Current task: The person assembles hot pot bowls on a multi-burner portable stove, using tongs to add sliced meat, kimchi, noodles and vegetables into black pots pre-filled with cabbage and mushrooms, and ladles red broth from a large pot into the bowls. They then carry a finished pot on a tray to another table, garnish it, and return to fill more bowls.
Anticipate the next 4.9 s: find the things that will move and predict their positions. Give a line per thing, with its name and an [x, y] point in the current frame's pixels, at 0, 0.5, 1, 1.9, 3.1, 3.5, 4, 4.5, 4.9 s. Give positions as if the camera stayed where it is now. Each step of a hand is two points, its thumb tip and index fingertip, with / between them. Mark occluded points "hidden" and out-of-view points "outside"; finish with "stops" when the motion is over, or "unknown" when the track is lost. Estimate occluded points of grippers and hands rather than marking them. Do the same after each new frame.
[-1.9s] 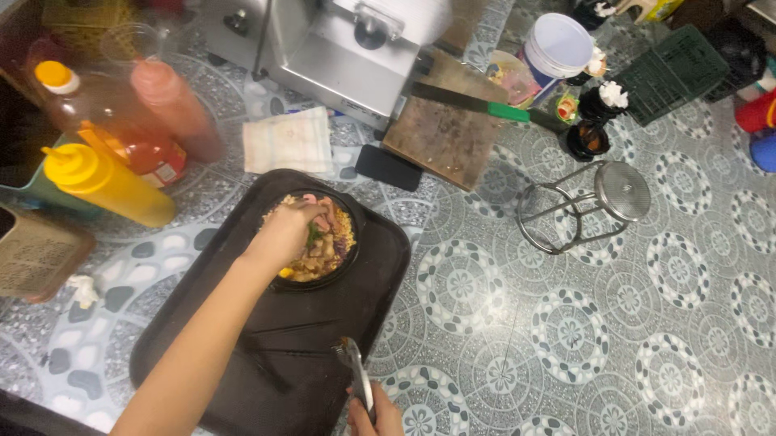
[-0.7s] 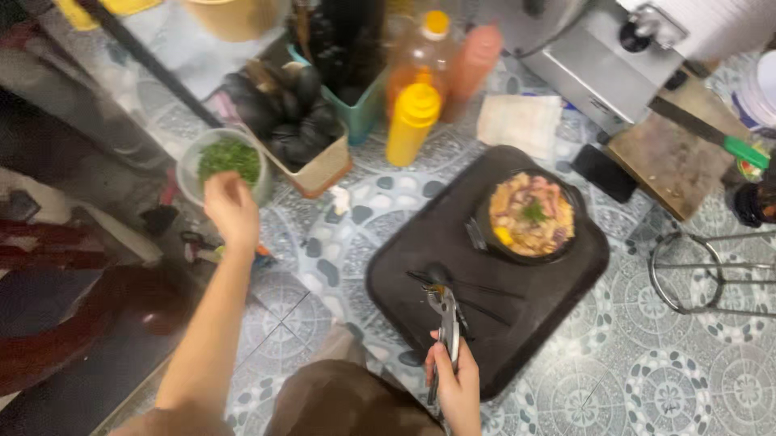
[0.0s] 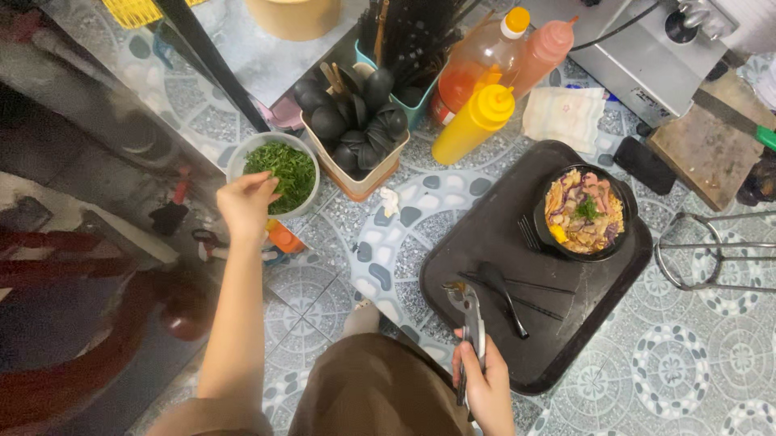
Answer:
metal pot gripper: [472, 327] [509, 357] [553, 388] outside outside outside outside outside outside
pinch of chopped green herbs: [274, 188] [469, 244] [581, 213] [620, 243] hidden hidden hidden hidden hidden
left hand: [273, 180]/[270, 172] [446, 236]/[450, 226] [562, 196]/[573, 195] outside outside outside outside outside outside
right hand: [465, 344]/[458, 335] [485, 368]/[478, 355] [524, 401]/[522, 390] outside outside outside outside outside outside

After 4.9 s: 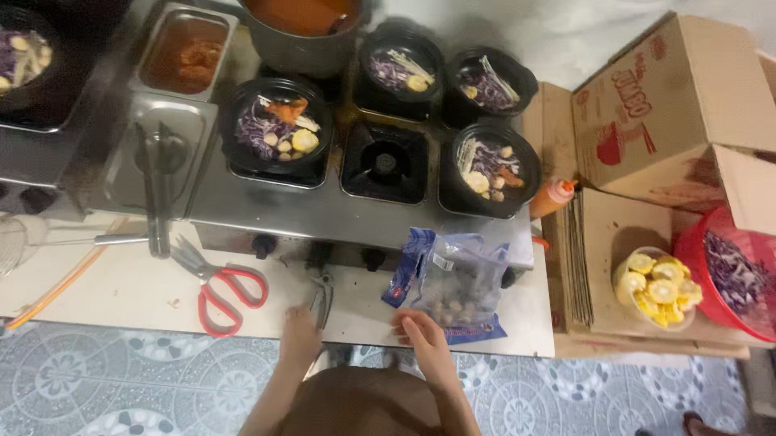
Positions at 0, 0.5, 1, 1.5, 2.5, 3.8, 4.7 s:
long metal tongs: [155, 188] [155, 188] [155, 188] [155, 188] [185, 48] [137, 3] outside
large kimchi piece: hidden hidden hidden hidden hidden [148, 15] outside
left hand: [321, 328]/[308, 305] [307, 310]/[300, 293] [194, 287]/[186, 277] [141, 280]/[129, 267] [100, 214]/[89, 199] [93, 189]/[86, 176] [39, 193]/[33, 188]
right hand: [409, 321]/[398, 317] [369, 302]/[356, 306] [242, 273]/[247, 254] [180, 248]/[212, 215] [249, 90]/[252, 90] [240, 67]/[251, 64] [161, 61]/[175, 61]

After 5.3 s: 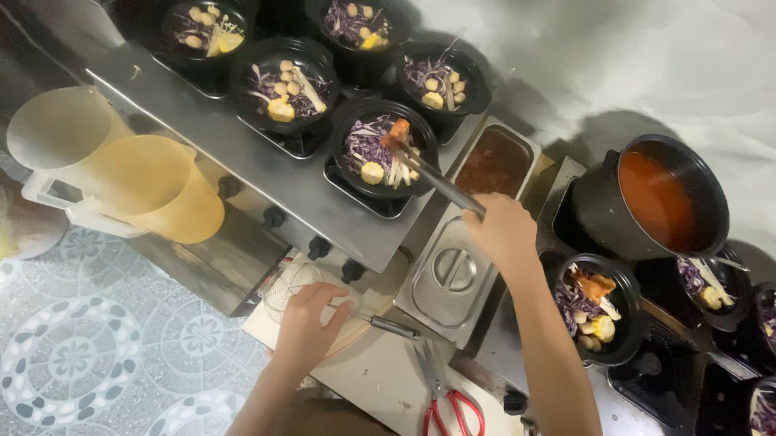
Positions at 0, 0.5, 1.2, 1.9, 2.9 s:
long metal tongs: [441, 183] [540, 208] [496, 188] [527, 186] [511, 204]
small kimchi piece: hidden hidden hidden [490, 151] [446, 110]
left hand: [348, 306]/[343, 295] [404, 320]/[399, 300] [419, 317]/[420, 302] [429, 311]/[429, 296] [366, 275]/[362, 262]
right hand: [467, 211]/[471, 197] [551, 227]/[560, 218] [516, 197]/[515, 197] [547, 212]/[552, 202] [521, 204]/[529, 204]

